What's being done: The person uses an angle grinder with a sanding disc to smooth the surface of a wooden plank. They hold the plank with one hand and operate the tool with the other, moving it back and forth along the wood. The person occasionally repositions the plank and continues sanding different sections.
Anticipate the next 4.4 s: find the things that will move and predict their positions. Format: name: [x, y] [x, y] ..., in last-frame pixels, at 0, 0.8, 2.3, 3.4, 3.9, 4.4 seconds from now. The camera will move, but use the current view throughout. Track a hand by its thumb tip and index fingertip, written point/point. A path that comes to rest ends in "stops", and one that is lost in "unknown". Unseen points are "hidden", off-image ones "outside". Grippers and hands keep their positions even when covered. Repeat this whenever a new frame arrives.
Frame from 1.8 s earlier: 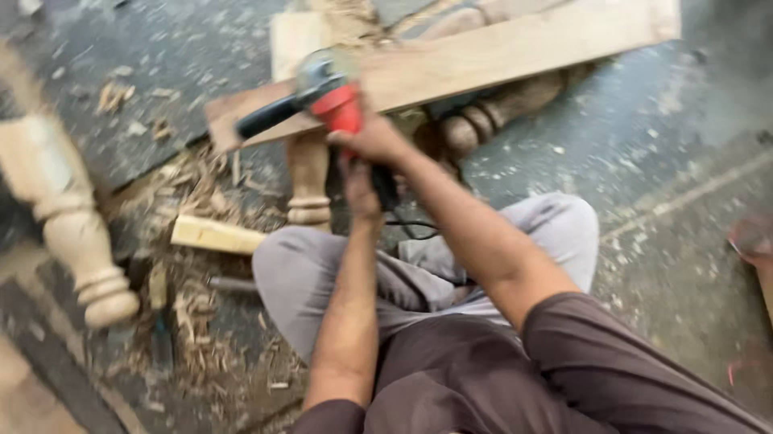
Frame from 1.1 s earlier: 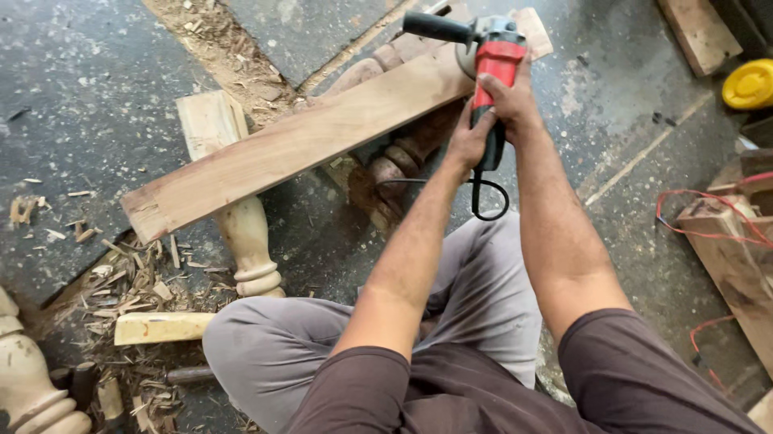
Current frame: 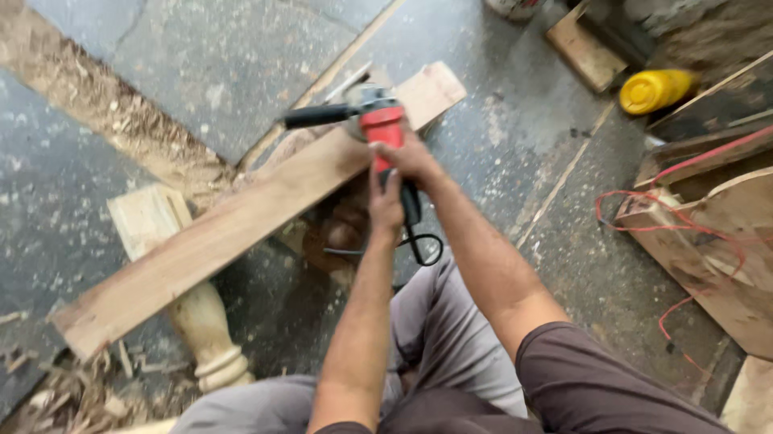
red and black angle grinder: [385, 142] [400, 158] [399, 130] [416, 126] [384, 157] [180, 278]
left hand: [395, 172]/[380, 154] [415, 189]/[390, 173] [411, 154]/[389, 141] [423, 152]/[408, 137] [393, 189]/[374, 173] [202, 308]/[202, 283]
right hand: [373, 144]/[390, 110] [390, 157]/[414, 119] [384, 121]/[416, 87] [400, 118]/[433, 83] [369, 151]/[401, 114] [163, 296]/[168, 243]

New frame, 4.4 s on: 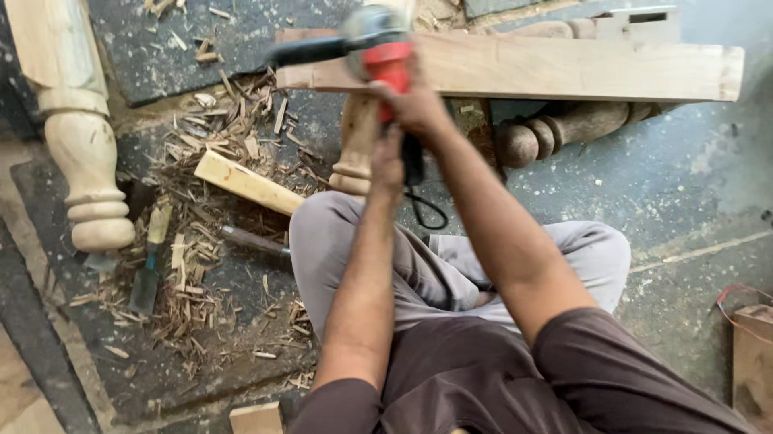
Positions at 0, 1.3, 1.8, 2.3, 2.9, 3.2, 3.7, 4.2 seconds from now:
red and black angle grinder: [393, 84] [589, 131] [596, 112] [632, 100] [743, 195] [710, 128] [738, 178] outside
smooth pale wooden plank: [507, 66] [507, 66] [507, 66] [507, 66] [517, 64] [497, 81] [536, 47] [552, 61]
left hand: [395, 122]/[395, 104] [575, 165]/[566, 140] [580, 149]/[563, 128] [611, 135]/[599, 114] [498, 82]/[518, 43] [491, 98]/[501, 68] [437, 51]/[453, 36] [494, 100]/[515, 25]
right hand: [375, 88]/[405, 46] [574, 127]/[642, 107] [578, 108]/[629, 89] [614, 94]/[650, 80] [764, 188]/[770, 175] [712, 114]/[755, 95] [758, 182]/outside outside

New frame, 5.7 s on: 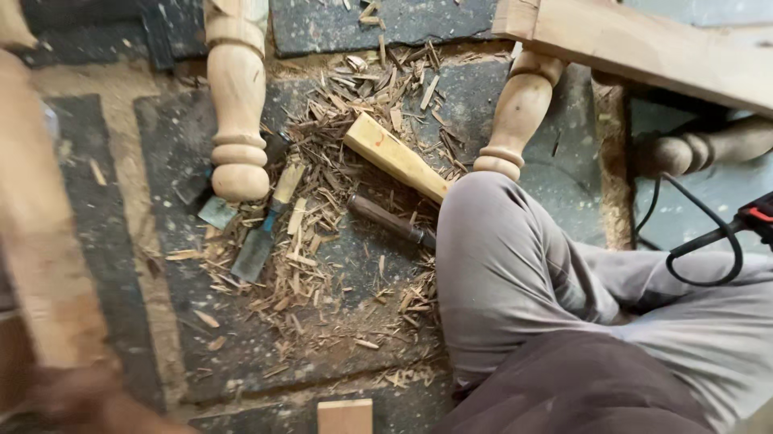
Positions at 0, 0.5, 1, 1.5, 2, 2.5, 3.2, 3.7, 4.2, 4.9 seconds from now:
red and black angle grinder: [763, 215] outside outside outside outside outside [583, 65] [752, 119] [668, 106] outside
wooden plank with white patch and brown stains: [36, 229] [26, 171] outside outside [685, 70] [697, 57] stops
right hand: [655, 97]/[666, 79] outside outside outside outside outside [569, 65]/[624, 11] [736, 111]/outside [660, 113]/[740, 74] outside

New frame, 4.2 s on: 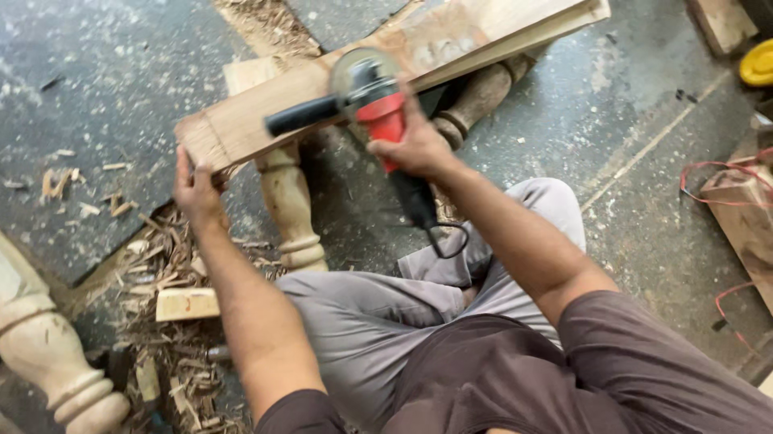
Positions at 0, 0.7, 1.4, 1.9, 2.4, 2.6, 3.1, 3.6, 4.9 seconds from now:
red and black angle grinder: [386, 133] [520, 64] [516, 46] [378, 87] [514, 18] [584, 10] [367, 128] [565, 48] [446, 76]
left hand: [207, 159]/[180, 140] [207, 166]/[180, 151] [207, 168]/[180, 152] [207, 165]/[183, 149] [205, 169]/[179, 153] [205, 169]/[178, 153] [204, 167]/[179, 151] [195, 170]/[174, 150] [385, 170]/[369, 154]
right hand: [382, 144]/[419, 74] [500, 67]/[549, 11] [497, 44]/[550, 3] [370, 104]/[393, 38] [496, 29]/outside [568, 5]/outside [359, 139]/[386, 65] [552, 51]/[584, 21] [430, 84]/[456, 32]

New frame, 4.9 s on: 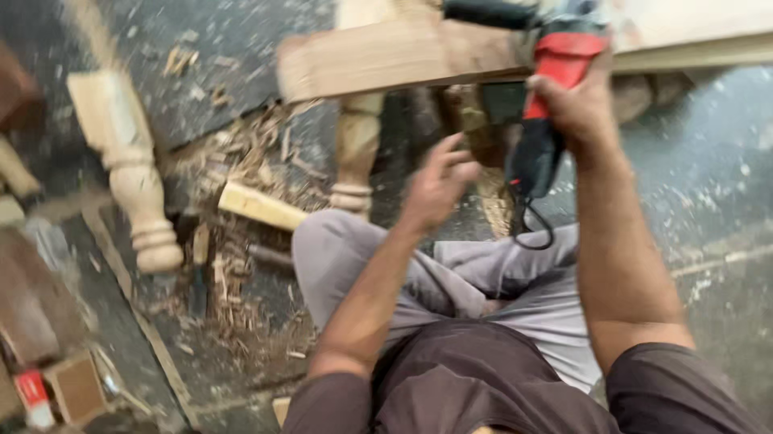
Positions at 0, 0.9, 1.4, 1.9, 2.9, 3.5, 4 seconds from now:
red and black angle grinder: [556, 82] [464, 106] [526, 43] outside outside outside outside
left hand: [442, 162]/[435, 138] [466, 157]/[441, 120] [517, 101]/[494, 56] [662, 107]/[655, 35] [582, 101]/[608, 11] [584, 101]/[605, 13] [582, 102]/[601, 12]
right hand: [532, 85]/[592, 33] [442, 115]/[503, 48] [507, 43]/outside [765, 104]/outside outside outside outside

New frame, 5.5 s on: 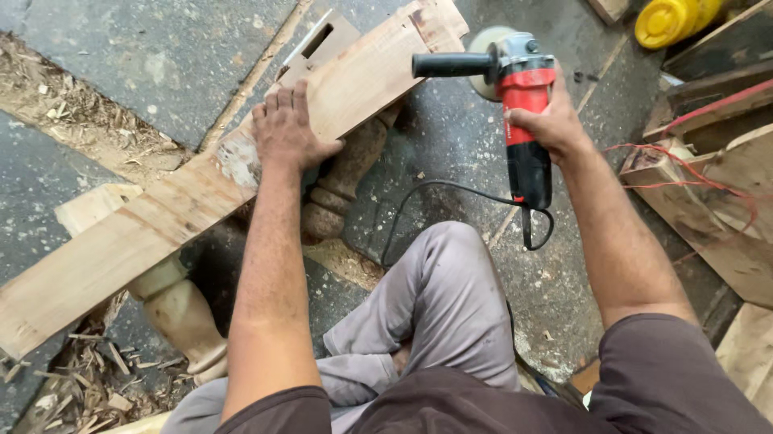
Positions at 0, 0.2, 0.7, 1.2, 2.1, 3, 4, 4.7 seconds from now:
red and black angle grinder: [525, 111] [518, 88] [468, 40] [528, 127] [526, 126] [475, 62] [507, 103] [474, 53]
wooden plank with white patch and brown stains: [239, 163] [239, 163] [239, 163] [239, 163] [228, 125] [227, 141] stops
left hand: [338, 150]/[298, 82] [339, 150]/[298, 81] [339, 150]/[297, 81] [333, 149]/[301, 81] [273, 70]/[239, 88] [296, 93]/[268, 81] stops
right hand: [508, 115]/[544, 52] [500, 100]/[534, 38] [453, 48]/[470, 15] [511, 132]/[542, 92] [513, 123]/[548, 88] [459, 74]/[477, 33] [490, 103]/[525, 48] [453, 56]/[465, 38]

